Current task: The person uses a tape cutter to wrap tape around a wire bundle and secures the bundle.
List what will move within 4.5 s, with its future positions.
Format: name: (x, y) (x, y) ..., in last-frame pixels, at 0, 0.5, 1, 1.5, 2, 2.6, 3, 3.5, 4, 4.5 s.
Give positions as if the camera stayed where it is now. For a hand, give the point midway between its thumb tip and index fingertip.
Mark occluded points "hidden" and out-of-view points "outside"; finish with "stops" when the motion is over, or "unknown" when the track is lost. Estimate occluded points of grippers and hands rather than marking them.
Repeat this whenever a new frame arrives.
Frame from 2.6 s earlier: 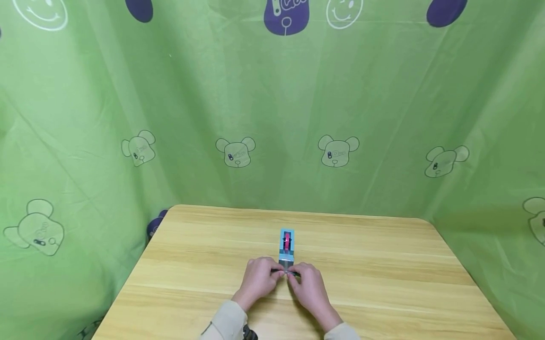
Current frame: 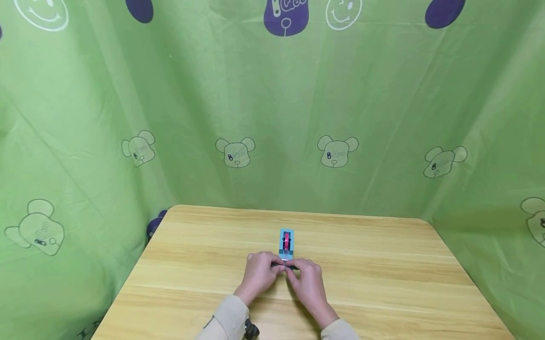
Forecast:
left hand: (299, 264) (299, 264) (296, 262) (294, 254) stops

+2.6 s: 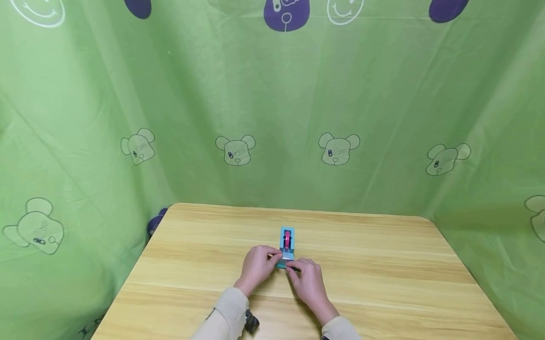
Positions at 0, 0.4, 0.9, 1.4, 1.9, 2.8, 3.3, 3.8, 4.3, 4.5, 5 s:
green wire bundle: (286, 265) (286, 266) (286, 266) (286, 267) (286, 269) (292, 258) stops
left hand: (295, 253) (295, 253) (295, 254) (296, 254) (296, 250) (299, 249) (300, 249) (305, 253) (307, 256) stops
right hand: (299, 265) (299, 265) (300, 266) (301, 269) (301, 267) (309, 256) stops

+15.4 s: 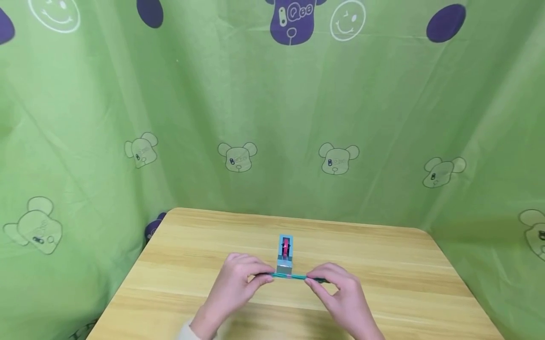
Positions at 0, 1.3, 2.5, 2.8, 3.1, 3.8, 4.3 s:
green wire bundle: (289, 276) (287, 288) (283, 318) (282, 321) (282, 322) (280, 330) (277, 333)
left hand: (288, 274) (282, 285) (275, 311) (276, 317) (275, 319) (274, 322) (273, 327)
right hand: (318, 278) (318, 291) (312, 319) (311, 323) (311, 324) (310, 332) (311, 335)

